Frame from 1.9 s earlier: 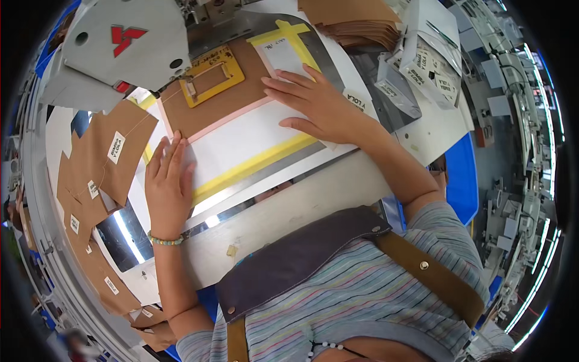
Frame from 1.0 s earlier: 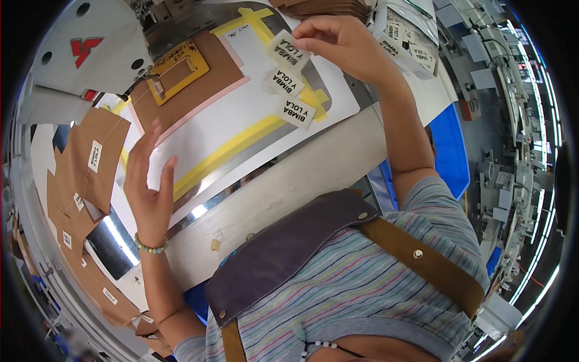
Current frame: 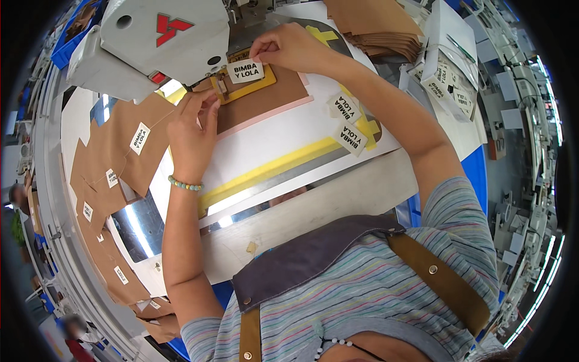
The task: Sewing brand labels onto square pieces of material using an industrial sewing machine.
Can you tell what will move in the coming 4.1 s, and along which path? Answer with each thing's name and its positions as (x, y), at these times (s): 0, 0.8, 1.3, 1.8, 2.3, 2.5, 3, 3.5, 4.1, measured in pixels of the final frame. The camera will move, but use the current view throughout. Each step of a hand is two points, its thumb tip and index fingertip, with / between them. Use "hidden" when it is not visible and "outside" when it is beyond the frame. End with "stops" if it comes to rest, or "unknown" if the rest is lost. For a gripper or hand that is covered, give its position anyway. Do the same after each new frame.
brown fabric square: (253, 91) (254, 95) (254, 93) (254, 93) (254, 91) (252, 93) (249, 97) (243, 98) (232, 93)
white brand label: (245, 71) (242, 79) (242, 79) (241, 78) (242, 78) (240, 79) (235, 82) (234, 83) (230, 75)
left hand: (216, 106)/(214, 94) (235, 113)/(230, 88) (236, 111)/(230, 88) (236, 109)/(229, 88) (235, 109)/(225, 84) (230, 108)/(220, 85) (221, 111)/(212, 87) (219, 122)/(211, 94) (201, 127)/(196, 98)
right hand: (256, 60)/(252, 56) (247, 67)/(245, 65) (249, 68)/(247, 65) (271, 72)/(261, 73) (274, 61)/(261, 62) (272, 71)/(258, 72) (260, 84)/(236, 87) (260, 85)/(239, 86) (256, 77)/(235, 81)

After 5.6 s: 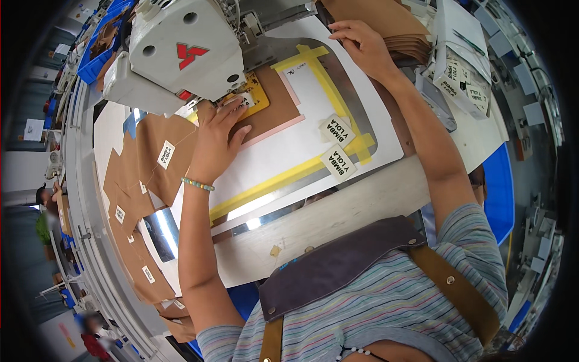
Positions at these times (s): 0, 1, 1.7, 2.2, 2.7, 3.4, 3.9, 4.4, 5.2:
brown fabric square: (253, 110) (248, 99) (245, 105) (266, 104) (260, 106) (187, 148) (184, 144) (179, 147) (180, 157)
white brand label: (242, 101) (235, 91) (236, 96) (236, 96) (257, 94) (185, 148) (183, 146) (182, 149) (179, 157)
brown fabric square: hidden hidden hidden hidden hidden hidden (370, 12) (359, 15) (318, 71)
labelled brown fabric square: (166, 156) (166, 156) (166, 156) (166, 156) (166, 156) (142, 177) stops
left hand: (244, 129)/(244, 109) (233, 119)/(235, 100) (217, 133)/(199, 109) (239, 126)/(222, 110) (235, 122)/(227, 124) (170, 174)/(160, 163) (191, 147)/(176, 127) (209, 150)/(200, 132) (251, 137)/(246, 123)
right hand: (343, 38)/(334, 38) (345, 44)/(334, 41) (456, 350)/outside (322, 140)/(315, 125) (288, 124)/(290, 118) (328, 103)/(326, 95) (373, 37)/(363, 19) (385, 15)/(378, 5) (327, 112)/(306, 99)

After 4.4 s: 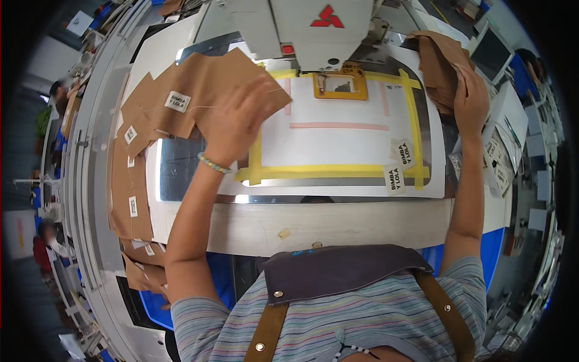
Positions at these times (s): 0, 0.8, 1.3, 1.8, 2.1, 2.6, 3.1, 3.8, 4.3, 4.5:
brown fabric square: (441, 65) (390, 91) (386, 91) (384, 94) (361, 92) (333, 95) (338, 97) (336, 95) stops
labelled brown fabric square: (177, 101) (177, 101) (177, 101) (155, 124) (172, 117) stops
labelled brown fabric square: (130, 135) (130, 135) (121, 155) (119, 204) hidden hidden hidden hidden hidden hidden
left hand: (265, 108)/(268, 88) (307, 117)/(310, 102) (138, 188)/(125, 196) (167, 141)/(156, 130) (315, 138)/(328, 120) (293, 125)/(302, 109) (300, 144)/(304, 112) (297, 145)/(299, 110) (296, 146)/(305, 115) (295, 147)/(301, 117)
right hand: (460, 76)/(458, 66) (379, 128)/(368, 109) (396, 131)/(384, 115) (397, 132)/(393, 123) (368, 129)/(359, 122) (378, 124)/(371, 109) (375, 147)/(379, 114) (382, 147)/(381, 111) (380, 152)/(377, 119) unknown

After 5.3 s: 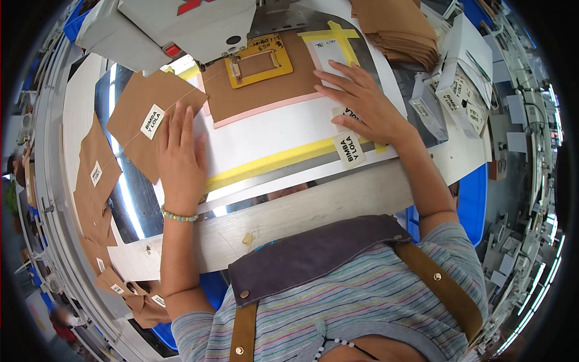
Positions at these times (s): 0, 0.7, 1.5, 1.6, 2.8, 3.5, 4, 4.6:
brown fabric square: (153, 122) (155, 120) (166, 120) stops
white brand label: (152, 121) (154, 120) (166, 124) stops
white brand label: (349, 115) (349, 115) (295, 116) (293, 119) (257, 65) stops
left hand: (196, 136)/(190, 108) (153, 163)/(160, 136) (277, 135)/(275, 113) (277, 127)/(277, 111) (240, 93)/(239, 75) (251, 99)/(244, 75) (240, 93)/(234, 72) (232, 100)/(228, 76)
right hand: (331, 121)/(319, 88) (379, 119)/(376, 99) (311, 120)/(305, 116) (306, 124)/(299, 119) (262, 55)/(261, 51) (291, 66)/(279, 61) (287, 70)/(269, 66) (284, 69)/(251, 73)

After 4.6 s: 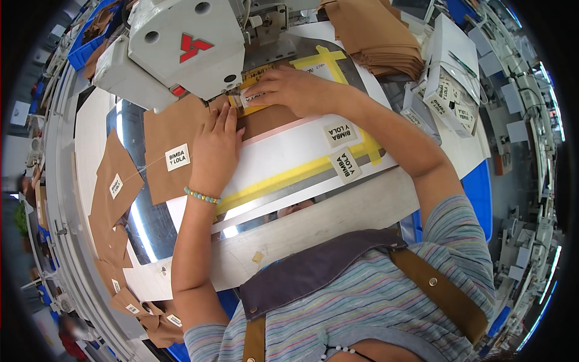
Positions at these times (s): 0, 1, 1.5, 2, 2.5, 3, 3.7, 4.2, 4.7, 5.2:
brown fabric square: (258, 109) (250, 102) (263, 95) (250, 109) (248, 111) (244, 109) (239, 105) (250, 108) (257, 109) (247, 123)
white brand label: (253, 95) (249, 84) (253, 84) (235, 100) (236, 100) (233, 102) (242, 105) (242, 105) (257, 102) (249, 126)
left hand: (236, 130)/(230, 108) (222, 150)/(217, 126) (230, 140)/(226, 113) (242, 132)/(238, 105) (237, 129)/(238, 108) (236, 125)/(236, 106) (208, 128)/(197, 109) (223, 139)/(209, 110) (224, 121)/(218, 115) (226, 141)/(222, 141)
right hand: (280, 98)/(251, 104) (275, 87)/(249, 90) (346, 46)/(333, 41) (341, 46)/(329, 44) (339, 48)/(328, 46) (340, 52)/(328, 50) (344, 56)/(332, 53) (306, 113)/(297, 106) (277, 131)/(279, 120) (264, 136)/(267, 129)

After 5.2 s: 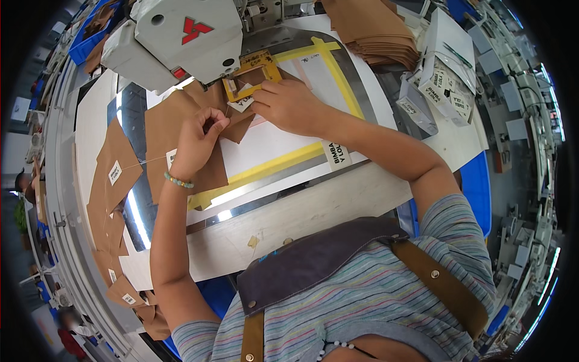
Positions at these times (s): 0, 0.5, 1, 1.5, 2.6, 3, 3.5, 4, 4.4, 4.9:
brown fabric square: (178, 154) (125, 196) (132, 187) stops
white brand label: (172, 159) (128, 200) (132, 189) stops
brown fabric square: (242, 104) (171, 134) (185, 125) (176, 131) stops
white brand label: (242, 102) (170, 139) (183, 125) (173, 129) stops
brown fabric square: hidden hidden hidden (363, 29) (355, 9) (355, 11) (357, 5) (320, 46) (317, 59) (315, 59)
left hand: (222, 125)/(219, 124) (155, 167)/(152, 165) (208, 138)/(208, 126) (199, 147)/(195, 123) (231, 144)/(232, 126) (231, 149)/(232, 131) (234, 145)/(235, 128) (289, 113)/(294, 78) (284, 108)/(291, 96) (288, 121)/(301, 100)
right hand: (259, 118)/(262, 111) (423, 296)/(429, 299) (364, 161)/(358, 143) (357, 40)/(358, 25) (367, 23)/(366, 26) (365, 28)/(364, 31) (362, 15)/(361, 14) (304, 93)/(299, 87) (331, 105)/(322, 91) (357, 91)/(343, 78)

